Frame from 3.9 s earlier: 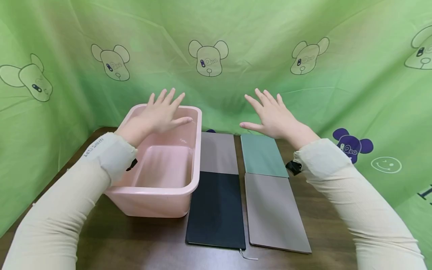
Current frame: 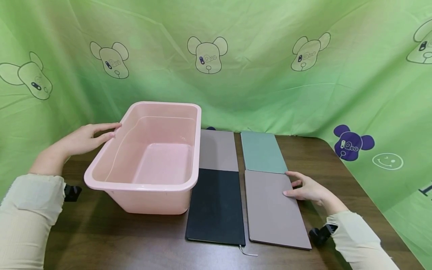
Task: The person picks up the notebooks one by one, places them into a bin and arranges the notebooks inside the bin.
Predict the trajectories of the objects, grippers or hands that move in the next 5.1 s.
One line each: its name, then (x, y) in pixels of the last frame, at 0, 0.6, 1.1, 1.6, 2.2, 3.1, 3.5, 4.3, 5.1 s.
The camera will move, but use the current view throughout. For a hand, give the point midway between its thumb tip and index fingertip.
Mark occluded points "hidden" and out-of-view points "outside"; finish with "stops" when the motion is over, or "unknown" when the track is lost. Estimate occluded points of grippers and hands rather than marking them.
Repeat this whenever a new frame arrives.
mauve-gray notebook: (275, 207) (275, 208) (275, 208) (275, 206) (276, 199) (280, 187) (279, 183) (279, 175) (282, 166)
right hand: (296, 183) (297, 184) (296, 182) (298, 177) (302, 169) (310, 157) (313, 154) (316, 145) (320, 137)

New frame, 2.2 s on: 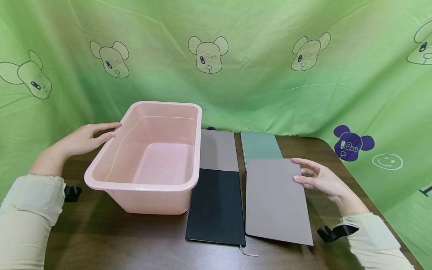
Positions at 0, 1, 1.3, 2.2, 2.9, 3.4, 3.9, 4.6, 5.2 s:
mauve-gray notebook: (277, 198) (281, 186) (281, 182) (281, 174) (283, 165) (281, 163) (277, 159) (273, 155) (271, 150)
right hand: (302, 168) (311, 156) (314, 153) (317, 145) (320, 136) (320, 135) (316, 130) (311, 126) (310, 119)

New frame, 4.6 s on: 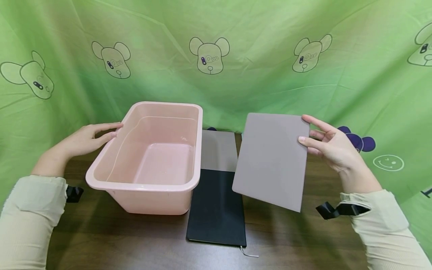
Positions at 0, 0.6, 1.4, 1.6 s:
mauve-gray notebook: (273, 157) (271, 152) (266, 144) hidden
right hand: (311, 128) (310, 121) (307, 111) unknown

